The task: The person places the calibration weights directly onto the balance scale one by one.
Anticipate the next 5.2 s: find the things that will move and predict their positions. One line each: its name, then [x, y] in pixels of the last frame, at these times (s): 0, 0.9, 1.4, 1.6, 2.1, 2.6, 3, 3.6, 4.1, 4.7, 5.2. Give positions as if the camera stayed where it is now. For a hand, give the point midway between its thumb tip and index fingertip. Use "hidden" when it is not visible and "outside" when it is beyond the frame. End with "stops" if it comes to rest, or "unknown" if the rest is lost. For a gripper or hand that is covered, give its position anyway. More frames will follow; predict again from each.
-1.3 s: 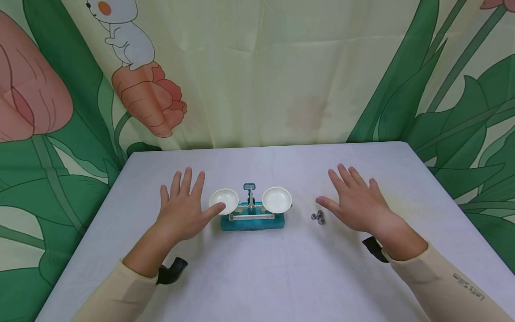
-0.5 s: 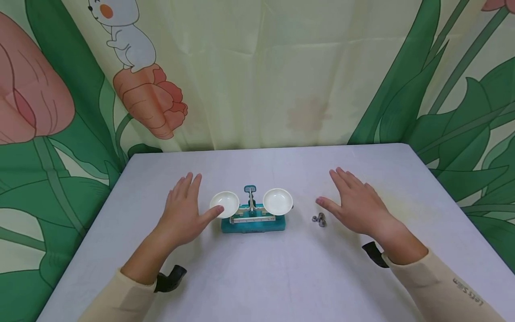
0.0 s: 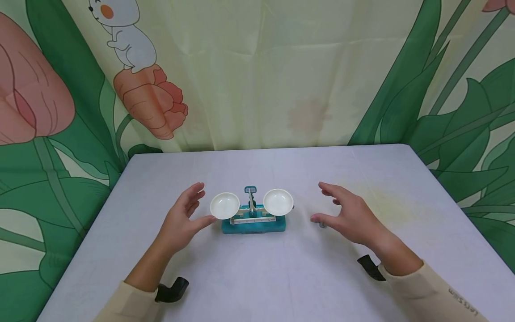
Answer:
left hand: [211, 200] [216, 217] [223, 221] [225, 221] [228, 220] [228, 220] stops
right hand: [319, 201] [323, 209] [328, 210] [329, 210] [330, 210] [331, 212] [330, 217] [327, 220] [327, 221] [325, 224] [325, 225]

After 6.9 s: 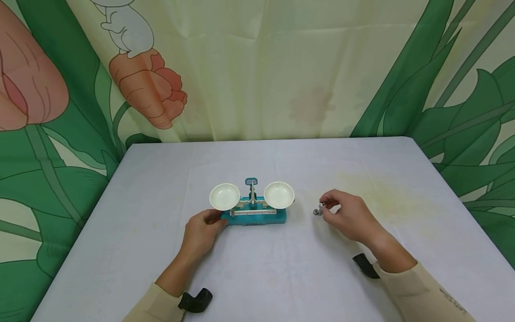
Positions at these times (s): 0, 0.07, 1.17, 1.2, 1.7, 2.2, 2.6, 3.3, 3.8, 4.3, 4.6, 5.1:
medium steel calibration weight: [322, 206] [320, 204] [284, 186] [284, 186] [279, 187] [277, 188] stops
right hand: [326, 208] [324, 206] [286, 187] [285, 186] [280, 187] [278, 189] [277, 190] [284, 188] [312, 190] [328, 200] [328, 205] [326, 208]

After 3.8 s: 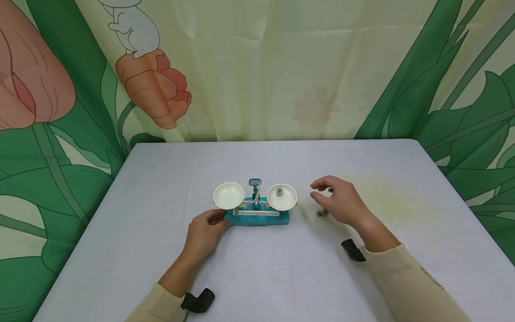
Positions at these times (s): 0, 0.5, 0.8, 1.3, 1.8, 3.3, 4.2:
medium steel calibration weight: [325, 211] [325, 211] [325, 211] [325, 211] [326, 210] [312, 194] [290, 190]
right hand: [315, 191] [332, 202] [332, 206] [329, 209] [329, 211] [316, 194] [291, 191]

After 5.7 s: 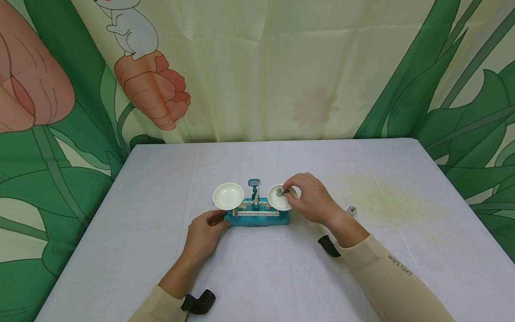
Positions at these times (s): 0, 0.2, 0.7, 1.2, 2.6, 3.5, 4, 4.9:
tiny steel calibration weight: [323, 214] [323, 214] [323, 214] [323, 214] [322, 212] [318, 201] [308, 198] [282, 198]
right hand: [287, 192] [287, 192] [305, 189] [327, 200] [325, 215] [322, 202] [312, 199] [284, 199]

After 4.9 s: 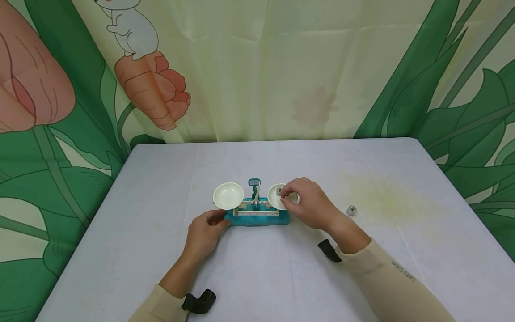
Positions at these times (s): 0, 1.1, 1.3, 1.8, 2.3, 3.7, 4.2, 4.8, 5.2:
small steel calibration weight: [319, 213] [319, 213] [319, 213] [319, 213] [319, 213] [319, 213] [319, 212] [318, 204] [309, 198]
right hand: [284, 199] [279, 199] [278, 197] [277, 195] [290, 189] [320, 211] [322, 213] [323, 205] [314, 199]

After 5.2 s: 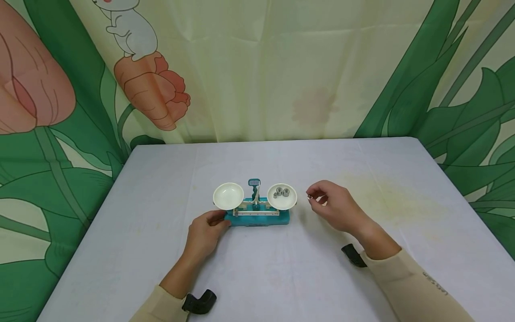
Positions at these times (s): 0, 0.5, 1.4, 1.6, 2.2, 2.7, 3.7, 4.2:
small steel calibration weight: [309, 198] [296, 196] [283, 198] stops
right hand: [313, 198] [298, 198] [285, 200] [284, 201] [283, 199] [282, 195] [341, 195] [352, 207]

